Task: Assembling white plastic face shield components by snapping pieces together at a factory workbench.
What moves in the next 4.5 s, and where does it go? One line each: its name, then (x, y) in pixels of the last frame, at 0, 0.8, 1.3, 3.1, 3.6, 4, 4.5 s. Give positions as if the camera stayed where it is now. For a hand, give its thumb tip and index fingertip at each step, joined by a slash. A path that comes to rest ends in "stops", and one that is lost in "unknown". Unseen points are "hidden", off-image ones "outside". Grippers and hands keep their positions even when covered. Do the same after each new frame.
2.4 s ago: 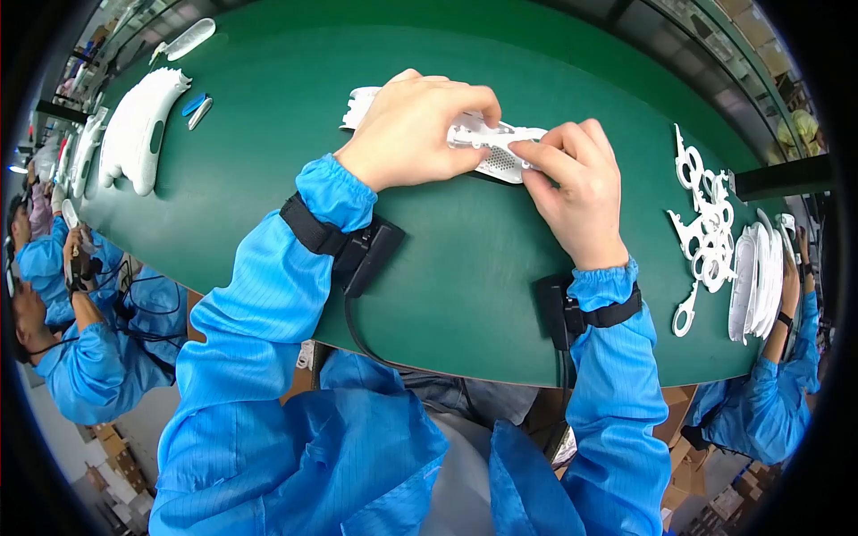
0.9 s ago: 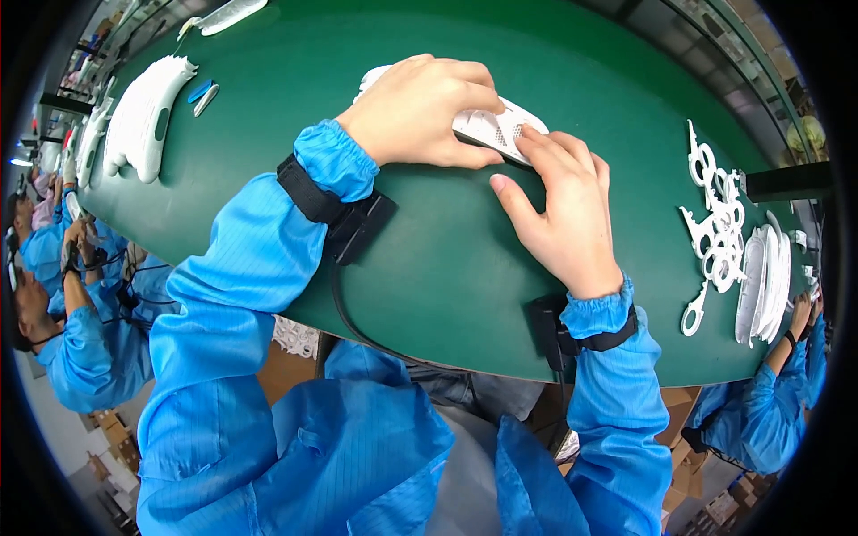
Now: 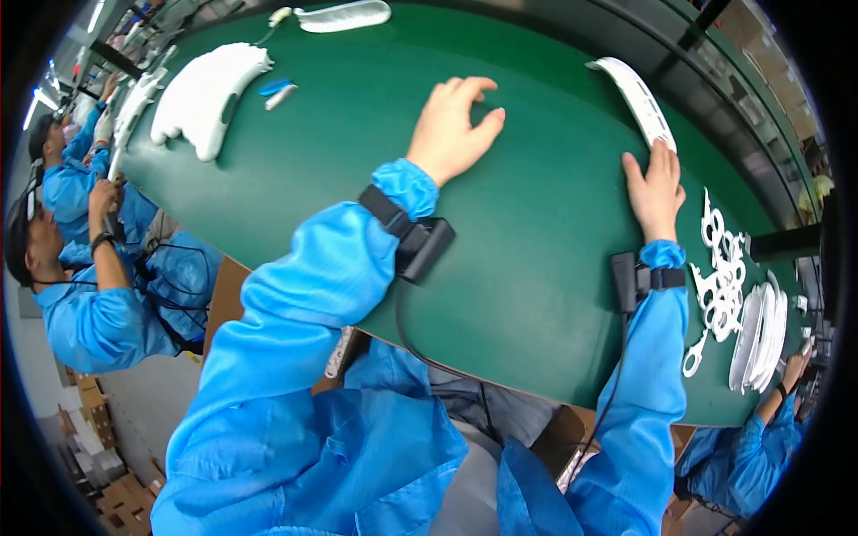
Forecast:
white curved plastic shell: (641, 96) (769, 195) stops
white curved plastic shell: (343, 16) (343, 16) (343, 16) (504, 52) (467, 159) (463, 157) (517, 190)
white plastic ring lever: (711, 224) (712, 214) (731, 209) (660, 211) (635, 229) (581, 204) (612, 192)
left hand: (496, 115)/(490, 90) (456, 103)/(454, 85) (454, 104)/(447, 73) (468, 46)/(454, 28) (432, 140)/(413, 125) (436, 148)/(434, 121) (512, 180)/(531, 148)
right hand: (625, 157)/(659, 140) (692, 220)/(707, 217) (685, 205)/(688, 198) (586, 197)/(595, 198) (588, 209)/(576, 183) (570, 183)/(570, 172) (588, 174)/(598, 186)

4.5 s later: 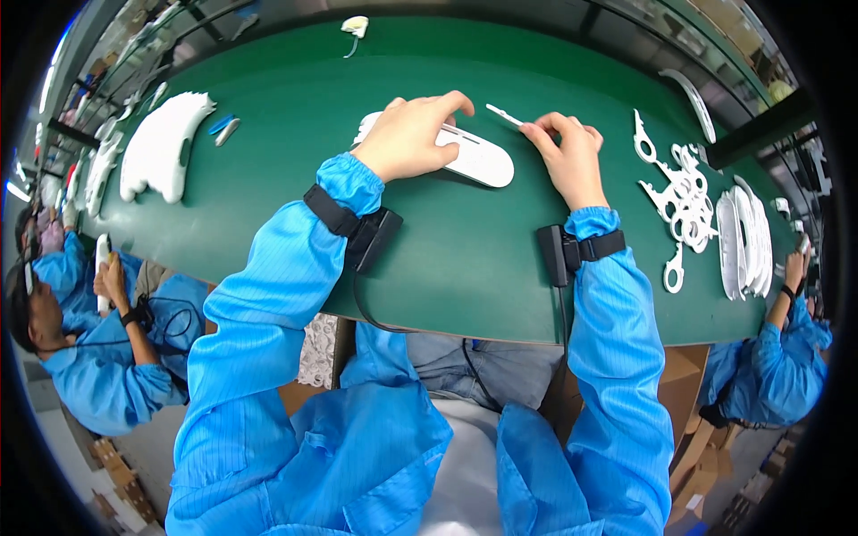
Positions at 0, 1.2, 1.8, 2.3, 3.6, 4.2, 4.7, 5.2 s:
white curved plastic shell: (445, 147) (449, 144) (444, 139) (456, 142) (625, 48) stops
white plastic ring lever: (508, 118) (490, 165) (491, 160) (482, 161) hidden hidden hidden hidden
white plastic ring lever: (642, 141) (642, 141) (642, 141) (642, 141) (648, 144) (606, 127) (595, 147) (591, 141)
left hand: (453, 149)/(466, 118) (471, 155)/(475, 149) (475, 154)/(478, 145) (467, 180)/(477, 148) (422, 110)/(422, 111) (413, 113)/(414, 114) (416, 111)/(419, 111) (421, 109)/(423, 112)
right hand: (525, 130)/(539, 139) (493, 177)/(493, 158) (500, 185)/(505, 172) (479, 215)/(499, 173) (646, 151)/(665, 143) (628, 132)/(621, 124) (594, 165)/(606, 135) (593, 159)/(599, 125)

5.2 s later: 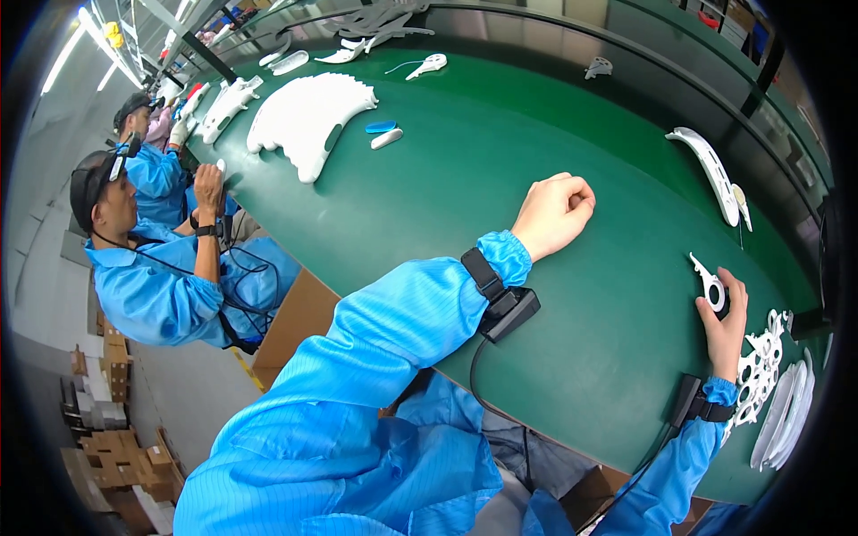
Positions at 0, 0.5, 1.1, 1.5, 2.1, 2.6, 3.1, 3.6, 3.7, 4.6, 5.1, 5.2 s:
white plastic ring lever: (709, 285) (704, 285) (699, 285) (696, 287) (694, 281) (688, 283) (681, 276) (675, 266) (675, 265) (662, 262) stops
left hand: (585, 203)/(585, 206) (585, 207)/(584, 207) (581, 205)/(581, 206) (581, 204)/(581, 206) (575, 203)/(573, 204) (567, 202)/(566, 202) (556, 203)/(554, 204) (554, 204)/(552, 206) (553, 203)/(552, 206) (545, 200)/(546, 203) stops
right hand: (704, 303)/(720, 272) (703, 305)/(716, 275) (700, 306)/(710, 277) (696, 312)/(708, 279) (693, 305)/(704, 278) (684, 308)/(699, 274) (675, 307)/(692, 271) (676, 303)/(695, 265) (677, 301)/(696, 264) (675, 301)/(691, 258) stops

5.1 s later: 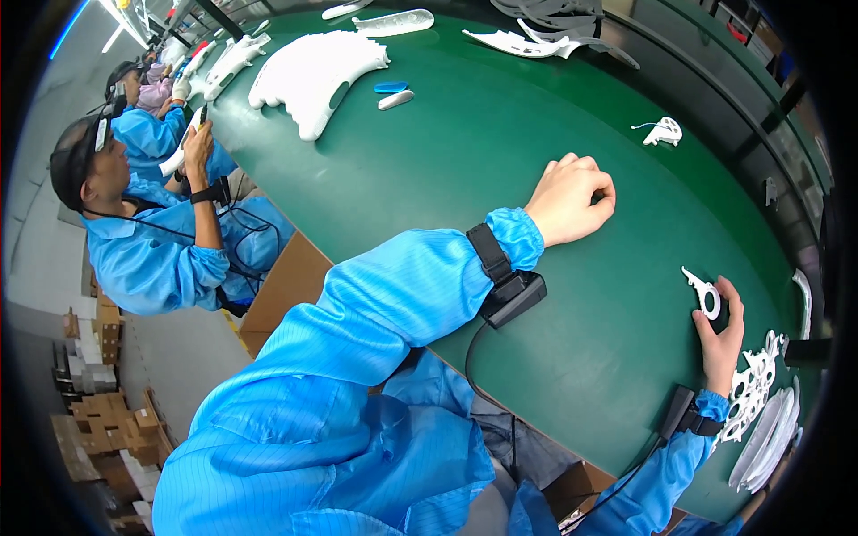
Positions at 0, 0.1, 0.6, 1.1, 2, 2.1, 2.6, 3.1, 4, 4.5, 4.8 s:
white plastic ring lever: (704, 293) (702, 293) (701, 289) (697, 289) (694, 265) (713, 282) (655, 283) (658, 286) (649, 287) (653, 272) (636, 273)
white curved plastic shell: (394, 23) (394, 23) (394, 23) (394, 23) (511, 9) (626, 155) (661, 336) (649, 317) (634, 298) (645, 278) (654, 286)
left hand: (606, 206)/(603, 206) (604, 205)/(601, 205) (590, 170)/(589, 170) (476, 48)/(480, 49) (474, 5)/outside (577, 111)/(573, 98) (631, 284)/(652, 260) (632, 268)/(641, 267) (630, 272)/(639, 265) (636, 254)/(646, 240) (627, 291)/(634, 254)
right hand: (701, 317)/(722, 280) (699, 318)/(719, 281) (695, 315)/(716, 279) (690, 313)/(712, 279) (679, 279)/(707, 250) (696, 293)/(729, 271) (647, 306)/(671, 275) (655, 310)/(671, 284) (650, 310)/(656, 298) (652, 287)/(658, 286) (624, 306)/(641, 291)

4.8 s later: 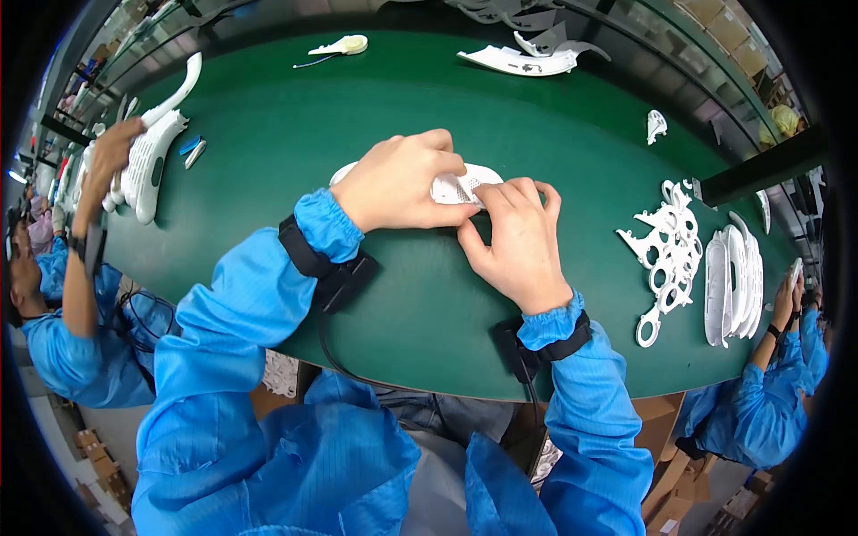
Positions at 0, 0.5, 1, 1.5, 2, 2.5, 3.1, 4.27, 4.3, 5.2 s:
white curved plastic shell: (436, 184) (427, 192) (409, 215) (328, 104) (377, 37) (399, 52) stops
left hand: (461, 208)/(456, 174) (456, 215)/(458, 182) (465, 188)/(473, 145) (377, 123)/(374, 93) (383, 131)/(389, 89) (326, 103)/(364, 76) (286, 99)/(366, 88) (333, 116)/(332, 144) (335, 117)/(331, 144) (330, 118)/(354, 137)
right hand: (466, 222)/(480, 202) (461, 248)/(484, 194) (482, 242)/(490, 194) (459, 142)/(476, 104) (467, 87)/(491, 57) (647, 214)/(646, 191) (640, 201)/(644, 188) (365, 192)/(381, 205) (365, 192)/(380, 205) (365, 178)/(378, 192)

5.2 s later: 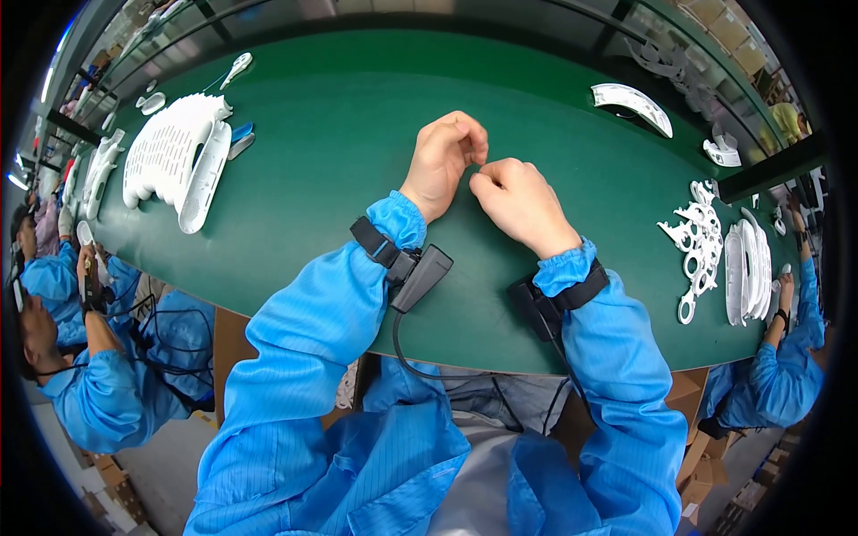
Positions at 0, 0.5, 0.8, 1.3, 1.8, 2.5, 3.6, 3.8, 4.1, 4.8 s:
white plastic ring lever: (678, 234) (678, 234) (678, 234) (678, 234) (678, 234) (678, 234) (668, 215) stops
left hand: (457, 120)/(477, 143) (434, 104)/(499, 98) (433, 103)/(494, 97) (432, 101)/(489, 94) (418, 98)/(475, 90) (399, 116)/(457, 93) (448, 135)/(464, 146) (446, 133)/(463, 149) (460, 133)/(471, 153) (482, 157)/(478, 175)
right hand: (480, 184)/(485, 199) (497, 173)/(504, 191) (496, 176)/(505, 194) (496, 176)/(505, 193) (515, 181)/(521, 198) (671, 206)/(669, 206) (667, 226)/(676, 213) (664, 228)/(673, 216) (666, 231)/(673, 212) (668, 223)/(673, 213)

